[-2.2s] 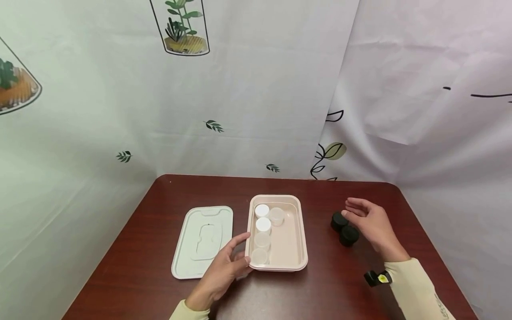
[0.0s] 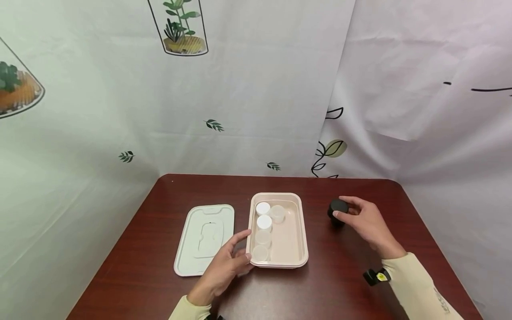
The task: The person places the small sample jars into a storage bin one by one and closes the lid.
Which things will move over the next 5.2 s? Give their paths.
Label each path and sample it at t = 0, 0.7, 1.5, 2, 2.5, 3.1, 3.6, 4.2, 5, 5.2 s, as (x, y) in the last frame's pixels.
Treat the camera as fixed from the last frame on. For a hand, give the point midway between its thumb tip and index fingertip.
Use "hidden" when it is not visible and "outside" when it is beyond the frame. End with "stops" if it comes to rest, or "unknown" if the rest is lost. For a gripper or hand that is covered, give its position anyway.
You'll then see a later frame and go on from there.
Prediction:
small black jar: (338, 210) (303, 206) (280, 218) (276, 222) (274, 226) stops
right hand: (335, 206) (298, 204) (275, 218) (271, 226) (270, 229) (271, 224) (284, 208) (312, 198) (338, 204) (337, 209)

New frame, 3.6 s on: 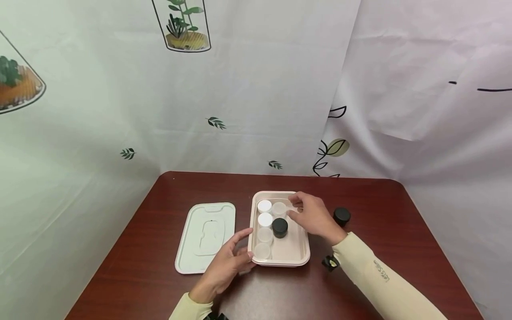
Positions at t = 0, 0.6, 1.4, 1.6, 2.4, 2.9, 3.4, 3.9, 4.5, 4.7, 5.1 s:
small black jar: (342, 216) (342, 216) (342, 216) (342, 217) (341, 217) (335, 207) (314, 207) (290, 221) (279, 235) (277, 239) (276, 240)
right hand: (286, 207) (314, 197) (340, 204) (339, 209) (339, 214) (331, 203) (310, 204) (283, 221) (271, 238) (270, 242) (269, 243)

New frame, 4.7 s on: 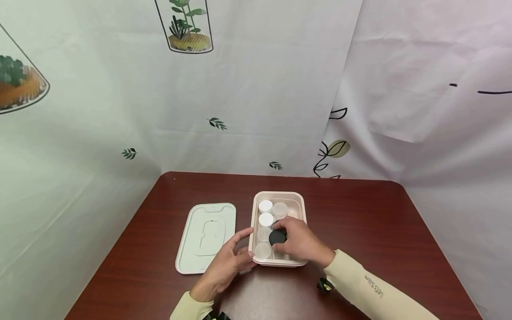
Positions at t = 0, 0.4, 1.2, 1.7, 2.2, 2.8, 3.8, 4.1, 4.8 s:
white plastic bin lid: (207, 237) (207, 237) (207, 237) (207, 237) (207, 237) (207, 237) (198, 238) (192, 225) (243, 192)
left hand: (250, 244) (250, 244) (251, 244) (242, 243) (198, 234) (172, 245) (162, 254) (157, 245) (210, 209)
right hand: (270, 242) (269, 243) (272, 232) (258, 229) (225, 242) (218, 255) (216, 252) (214, 239) (269, 198)

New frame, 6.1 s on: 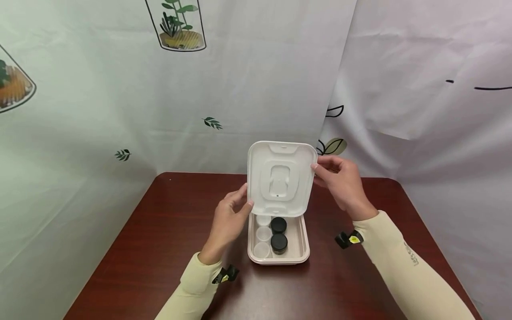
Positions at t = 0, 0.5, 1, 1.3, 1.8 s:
white plastic bin lid: (281, 179) (280, 177) (280, 192) (280, 206) (277, 221)
left hand: (245, 193) (239, 184) (241, 192) (244, 204) (246, 218)
right hand: (310, 163) (312, 174) (314, 198) (307, 207) (297, 227)

